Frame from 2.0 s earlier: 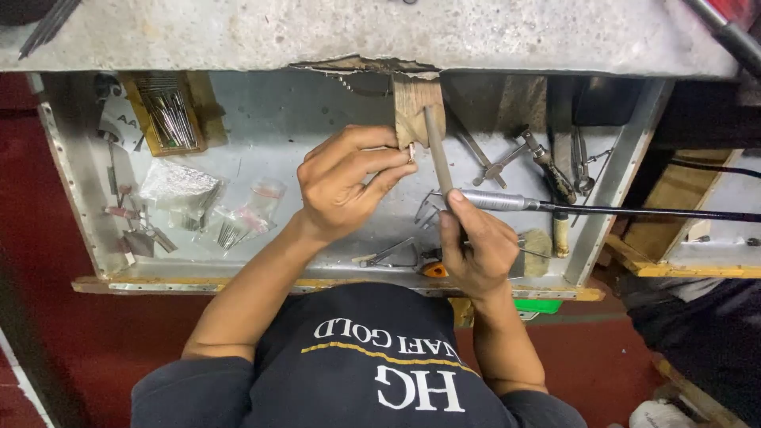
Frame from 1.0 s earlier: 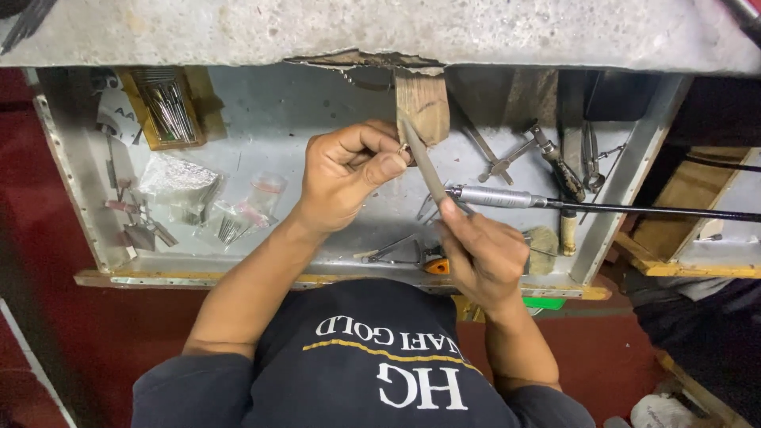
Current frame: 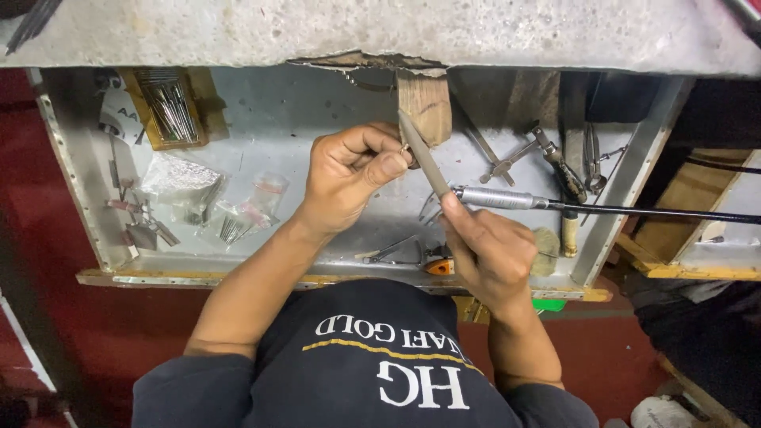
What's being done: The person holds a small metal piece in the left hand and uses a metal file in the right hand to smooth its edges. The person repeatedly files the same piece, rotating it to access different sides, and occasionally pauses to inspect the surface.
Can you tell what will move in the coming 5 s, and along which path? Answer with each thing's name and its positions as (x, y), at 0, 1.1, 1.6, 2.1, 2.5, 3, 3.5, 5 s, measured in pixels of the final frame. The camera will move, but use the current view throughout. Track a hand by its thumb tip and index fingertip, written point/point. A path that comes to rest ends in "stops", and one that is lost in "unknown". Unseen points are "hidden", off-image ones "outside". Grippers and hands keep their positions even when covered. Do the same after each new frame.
tapered metal hand file: (426, 160) (422, 153) (413, 142) (427, 160) (417, 145) (422, 159) (411, 133) (424, 159)
right hand: (452, 212)/(440, 195) (446, 208)/(436, 191) (442, 204)/(432, 182) (449, 217)/(440, 199) (445, 205)/(435, 187) (450, 213)/(434, 196) (438, 197)/(428, 179) (455, 214)/(439, 196)

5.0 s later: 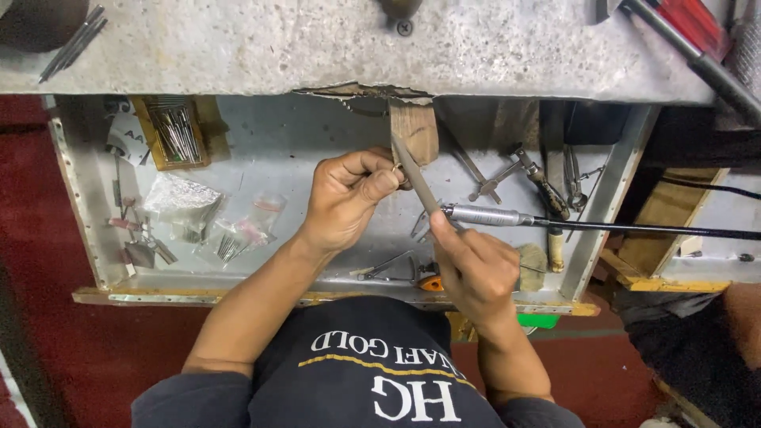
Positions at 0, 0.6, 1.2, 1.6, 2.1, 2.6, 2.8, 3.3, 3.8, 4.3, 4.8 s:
small metal ring: (395, 171) (395, 172) (394, 173) (436, 263) (430, 272) (436, 271) (434, 269) (427, 265) (425, 262) (428, 260) (401, 174)
tapered metal hand file: (416, 178) (408, 168) (405, 167) (486, 156) (478, 234) (502, 241) (501, 228) (496, 224) (495, 224) (469, 245) (427, 188)
left hand: (393, 174)/(398, 180) (397, 176)/(400, 180) (399, 178)/(401, 177) (440, 272)/(421, 269) (430, 280)/(426, 277) (434, 278)/(431, 268) (433, 288)/(432, 282) (432, 280)/(396, 238) (433, 275)/(393, 227) (428, 277)/(427, 254) (390, 181)/(397, 178)
right hand: (446, 229)/(430, 212) (435, 220)/(424, 203) (439, 217)/(423, 203) (460, 211)/(481, 178) (434, 262)/(439, 252) (447, 264)/(450, 256) (451, 256)/(451, 246) (436, 260)/(447, 243) (434, 258)/(444, 240) (432, 257)/(435, 246) (445, 234)/(451, 210)

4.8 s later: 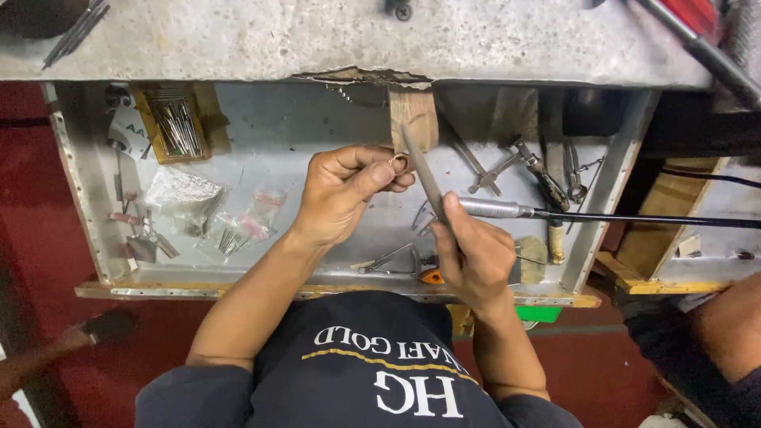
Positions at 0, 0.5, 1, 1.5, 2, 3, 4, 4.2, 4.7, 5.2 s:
tapered metal hand file: (426, 176) (424, 180) (405, 149) (410, 156) (408, 153) (411, 158) (403, 147) (413, 161) (402, 144) (417, 164)
right hand: (444, 223)/(450, 198) (441, 230)/(438, 209) (427, 208)/(423, 184) (435, 213)/(428, 191) (434, 212)/(425, 190) (436, 214)/(430, 190) (431, 205)/(423, 185) (438, 216)/(431, 193) (429, 203)/(420, 182) (440, 220)/(434, 198)

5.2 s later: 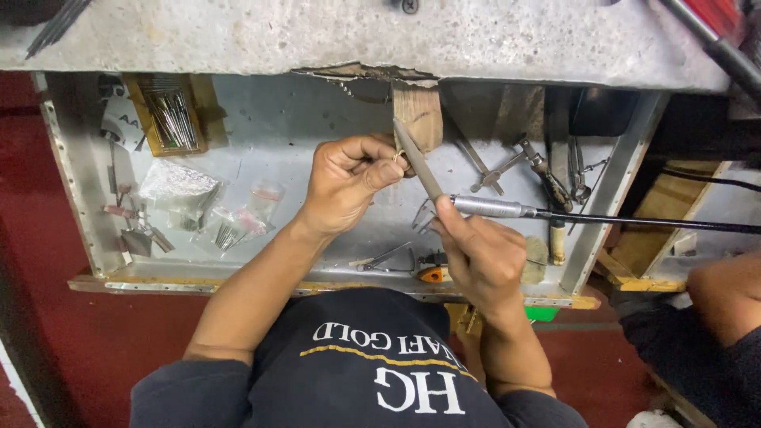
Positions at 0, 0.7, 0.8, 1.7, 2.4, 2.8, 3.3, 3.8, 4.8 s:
small metal ring: (400, 158) (399, 158) (396, 159) (396, 159) (398, 158) (395, 159) (428, 219) (424, 253) (428, 245)
tapered metal hand file: (420, 164) (415, 159) (404, 143) (405, 145) (416, 163) (410, 156) (479, 158) (487, 177) (499, 207)
left hand: (402, 166)/(400, 166) (402, 167)/(402, 166) (398, 165)/(401, 165) (403, 165)/(403, 165) (401, 166)/(401, 166) (396, 165)/(400, 165) (429, 233)/(416, 216) (432, 265)/(397, 246) (415, 254)/(413, 241)
right hand: (443, 221)/(437, 199) (439, 216)/(433, 193) (429, 205)/(423, 185) (433, 206)/(425, 181) (441, 220)/(434, 198) (434, 214)/(429, 193) (448, 237)/(491, 177) (436, 244)/(450, 218) (441, 244)/(449, 236)

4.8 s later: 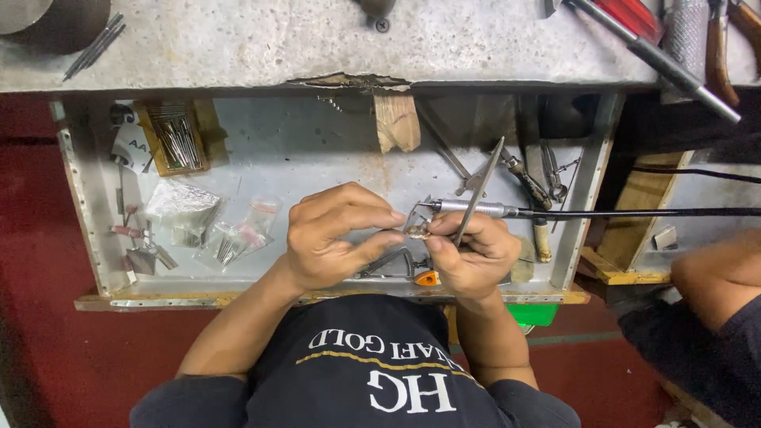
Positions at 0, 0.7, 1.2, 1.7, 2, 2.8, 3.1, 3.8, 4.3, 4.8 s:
small metal ring: (417, 233) (409, 235) (409, 237) (412, 235) (390, 180) (385, 158) stops
tapered metal hand file: (478, 193) (465, 190) (465, 189) (466, 189) (434, 163) (398, 155) (390, 144) (393, 149) (391, 145) (398, 156)
left hand: (404, 234)/(401, 220) (413, 240)/(386, 230) (411, 241)/(379, 231) (414, 238)/(386, 237) (389, 194)/(393, 181) (386, 164)/(386, 164) stops
right hand: (429, 230)/(436, 223) (423, 240)/(429, 221) (420, 240)/(426, 221) (419, 237)/(427, 220) (434, 216)/(432, 193) (422, 212)/(418, 188) (414, 203)/(408, 179) (419, 206)/(413, 183) (420, 200)/(412, 178) (423, 208)/(417, 186)

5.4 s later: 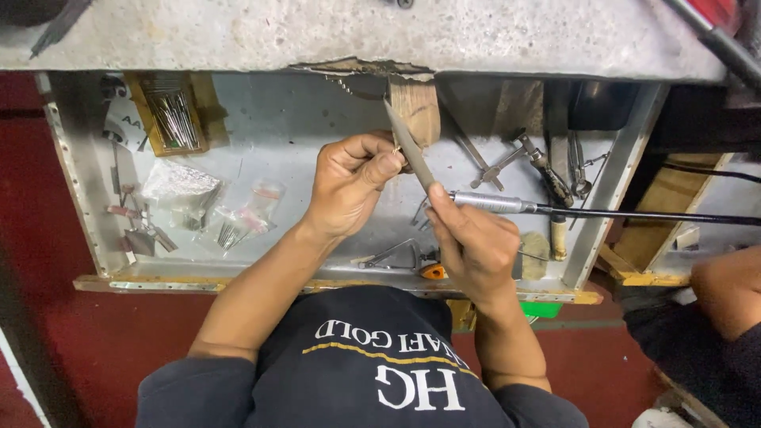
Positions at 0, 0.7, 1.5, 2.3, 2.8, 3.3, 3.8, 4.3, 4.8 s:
tapered metal hand file: (410, 149) (406, 141) (408, 147) (420, 164) (414, 158) (422, 175) (417, 161) (412, 152) (408, 147)
right hand: (436, 209)/(429, 187) (431, 205)/(426, 182) (432, 205)/(427, 184) (441, 220)/(437, 198) (438, 214)/(433, 192) (437, 227)/(437, 207) (439, 215)/(435, 195) (436, 212)/(432, 191) (436, 206)/(429, 182)

